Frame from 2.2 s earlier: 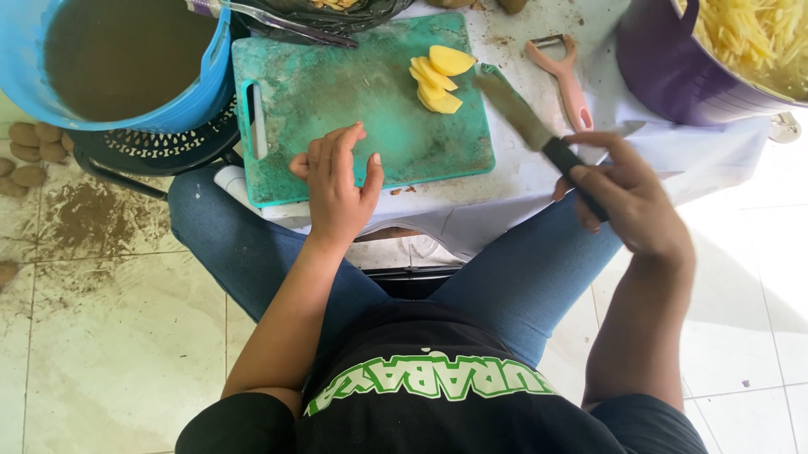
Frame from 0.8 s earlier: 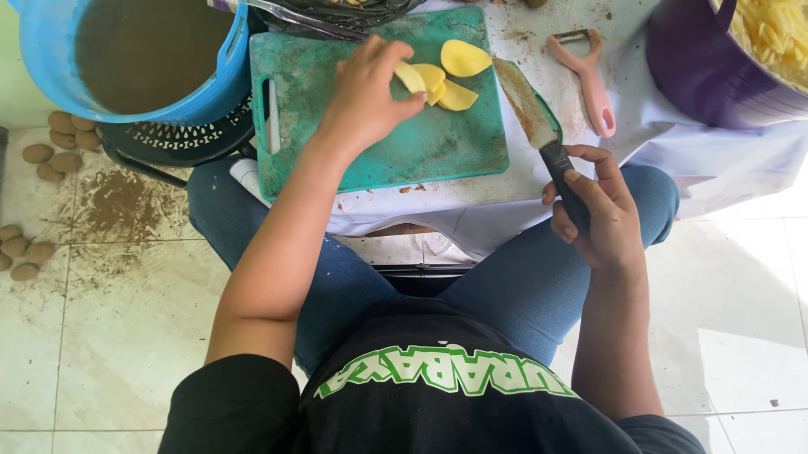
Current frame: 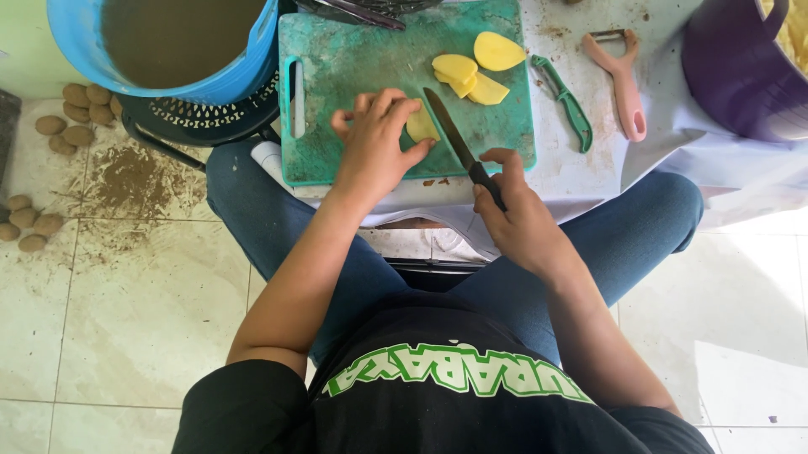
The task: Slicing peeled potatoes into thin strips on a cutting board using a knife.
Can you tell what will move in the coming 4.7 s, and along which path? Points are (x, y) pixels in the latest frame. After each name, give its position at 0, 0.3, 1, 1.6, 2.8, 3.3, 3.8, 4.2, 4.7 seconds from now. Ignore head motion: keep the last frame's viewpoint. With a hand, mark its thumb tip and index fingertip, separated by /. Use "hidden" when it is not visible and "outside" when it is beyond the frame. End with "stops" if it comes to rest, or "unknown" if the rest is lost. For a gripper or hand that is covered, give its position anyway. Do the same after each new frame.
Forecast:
black-handled knife: (467, 158) (455, 149) (467, 168) (441, 129) (450, 141) (455, 148) (455, 157) (461, 144) (435, 127)
left hand: (431, 144)/(417, 109) (436, 141)/(418, 109) (436, 134)/(421, 113) (436, 131)/(420, 113) (436, 128)/(418, 110) (416, 119)/(414, 106) (422, 120)/(415, 110) stops
right hand: (486, 191)/(487, 159) (467, 184)/(458, 144) (489, 205)/(477, 170) (462, 171)/(449, 137) (470, 182)/(459, 145) (470, 186)/(461, 144) (469, 191)/(456, 152) (477, 178)/(468, 142) (457, 168)/(446, 133)

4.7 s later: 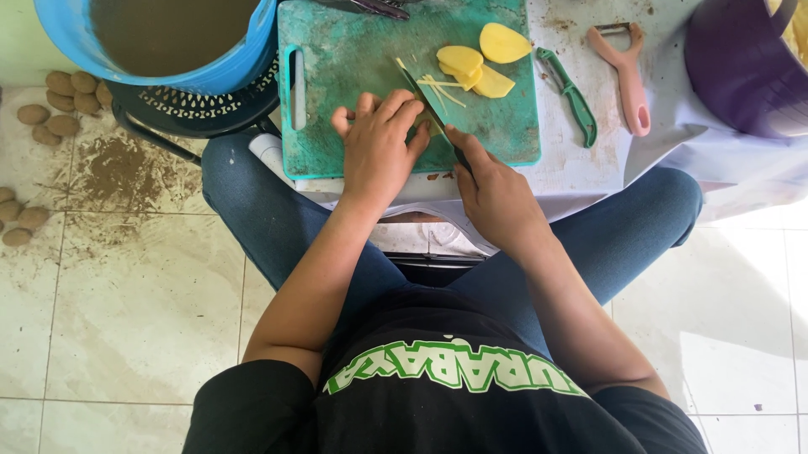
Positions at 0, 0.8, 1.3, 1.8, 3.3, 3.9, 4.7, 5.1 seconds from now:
black-handled knife: (442, 127) (456, 149) (464, 162) (452, 145) (441, 135) (463, 153) (468, 172) (456, 152)
right hand: (463, 168)/(452, 133) (471, 183)/(461, 147) (483, 196)/(474, 161) (470, 182)/(459, 148) (462, 176)/(449, 140) (480, 190)/(470, 153) (487, 211)/(476, 177) (472, 188)/(462, 154)

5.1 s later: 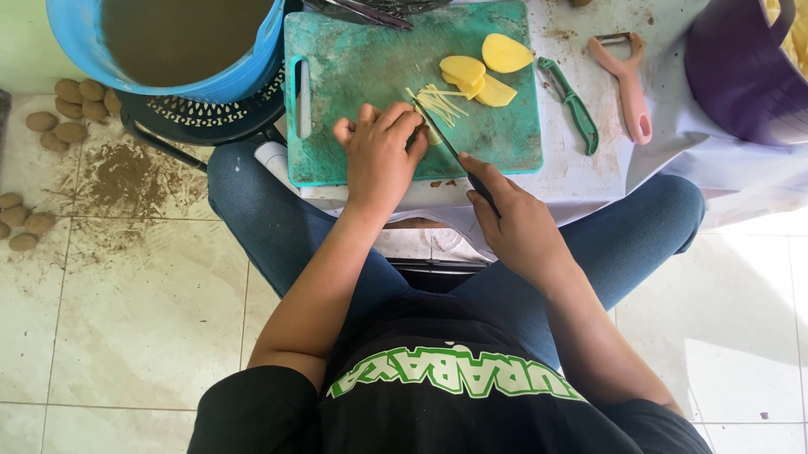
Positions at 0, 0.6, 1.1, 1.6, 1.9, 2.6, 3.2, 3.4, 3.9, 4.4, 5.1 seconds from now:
black-handled knife: (457, 158) (463, 173) (452, 157) (468, 181) (457, 158) (466, 180) (441, 147) (451, 162) (449, 158) (460, 175) (452, 161)
right hand: (473, 193)/(464, 160) (481, 211)/(471, 175) (468, 194)/(459, 159) (489, 222)/(476, 188) (473, 192)/(462, 158) (483, 216)/(473, 184) (457, 185)/(448, 151) (467, 197)/(454, 163) (465, 196)/(453, 161) (477, 215)/(468, 178) (464, 196)/(457, 160)

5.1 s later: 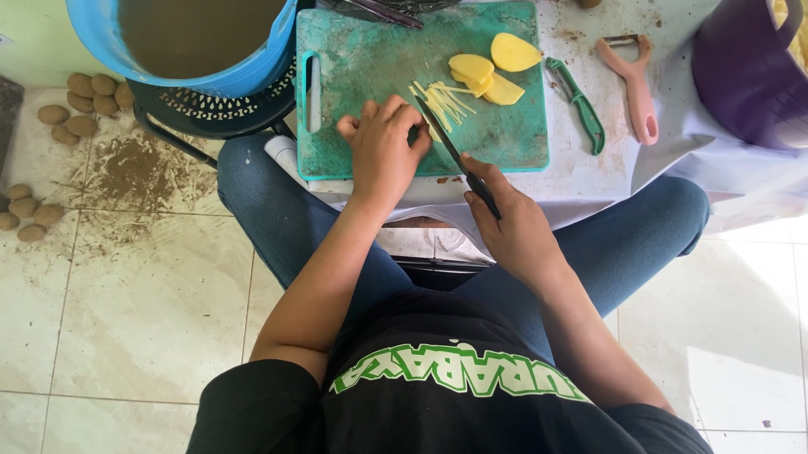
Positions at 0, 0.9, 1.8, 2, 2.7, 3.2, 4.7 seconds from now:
black-handled knife: (458, 159) (457, 164) (460, 166) (451, 154) (482, 171) (494, 186) (533, 135)
left hand: (423, 132)/(417, 129) (425, 135)/(418, 130) (422, 132)/(417, 131) (421, 130)/(418, 130) (422, 119)/(432, 109) (454, 146)/(447, 121) (424, 142)/(431, 133)
right hand: (470, 195)/(463, 158) (469, 202)/(461, 164) (473, 199)/(465, 166) (463, 188)/(457, 153) (499, 211)/(492, 184) (514, 227)/(501, 197) (565, 137)/(535, 132)

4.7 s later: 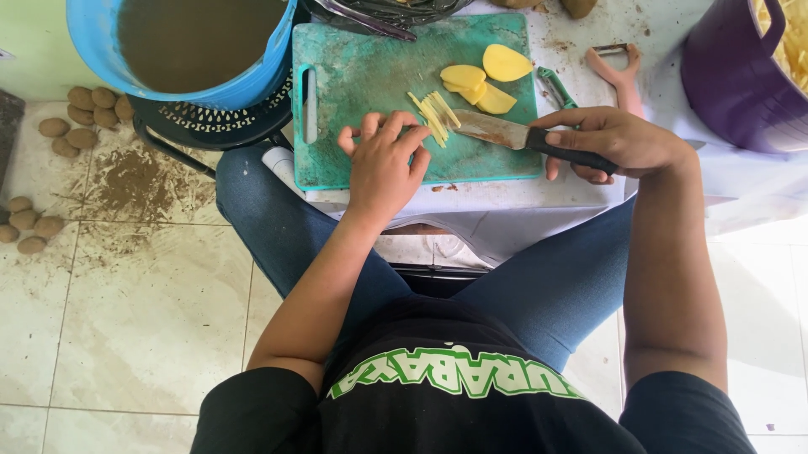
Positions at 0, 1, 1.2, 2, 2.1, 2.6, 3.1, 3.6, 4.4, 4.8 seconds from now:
black-handled knife: (526, 137) (537, 128) (612, 99) outside outside (509, 126) (515, 151) (524, 149) (660, 68) outside
potato slice cut into strips: (436, 115) (447, 89) (521, 12) hidden hidden hidden hidden hidden hidden hidden
left hand: (420, 145)/(426, 135) (408, 132)/(402, 100) (407, 134)/(401, 102) (413, 134)/(408, 103) (415, 132)/(407, 102) (411, 139)/(421, 121) (409, 142)/(416, 117) (410, 142)/(418, 116) (400, 136)/(396, 103) (401, 137)/(396, 101)
right hand: (558, 139)/(528, 135) (578, 131)/(546, 125) (665, 117)/(625, 99) outside outside (531, 151)/(524, 123) (548, 173)/(529, 145) (561, 153)/(538, 149) (706, 99)/(678, 79) outside

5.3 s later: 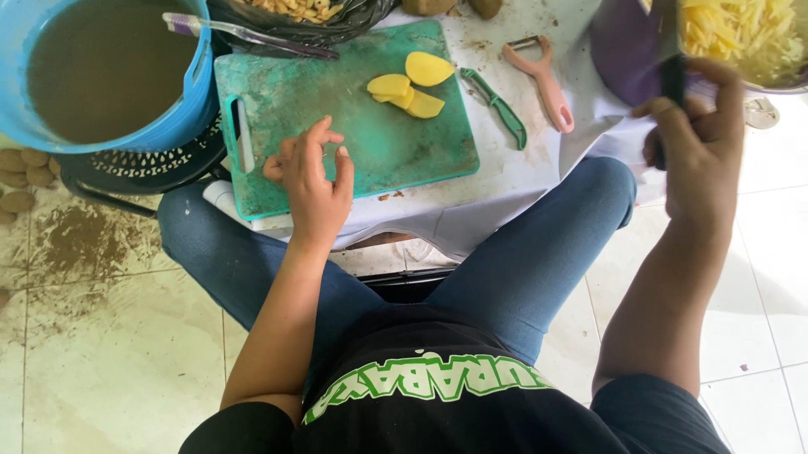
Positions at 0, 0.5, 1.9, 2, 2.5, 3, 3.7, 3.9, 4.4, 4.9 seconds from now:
black-handled knife: (670, 57) (504, 173) (439, 163) (437, 168) (437, 158) (428, 170) (439, 169) (439, 170) (429, 182) (431, 174)
large potato slice: hidden (418, 108) (367, 157) (368, 158) (358, 146) (358, 140) (356, 142) (357, 140) (377, 136) (354, 106)
stack of potato slices: (390, 88) (390, 88) (373, 100) (375, 99) (390, 77) stops
left hand: (342, 152)/(330, 119) (342, 154)/(331, 122) (371, 158)/(352, 132) (390, 175)/(361, 131) (369, 159)/(347, 141) (364, 150)/(348, 139) (342, 139)/(316, 114) (365, 159)/(343, 145) (382, 142)/(368, 150) (346, 96)/(345, 130)
right hand: (661, 108)/(692, 65) (537, 191)/(526, 174) (462, 193)/(460, 163) (457, 192)/(456, 168) (457, 184)/(456, 161) (447, 197)/(447, 175) (457, 195)/(457, 174) (456, 198)/(456, 176) (448, 215)/(445, 188) (452, 212)/(450, 183)

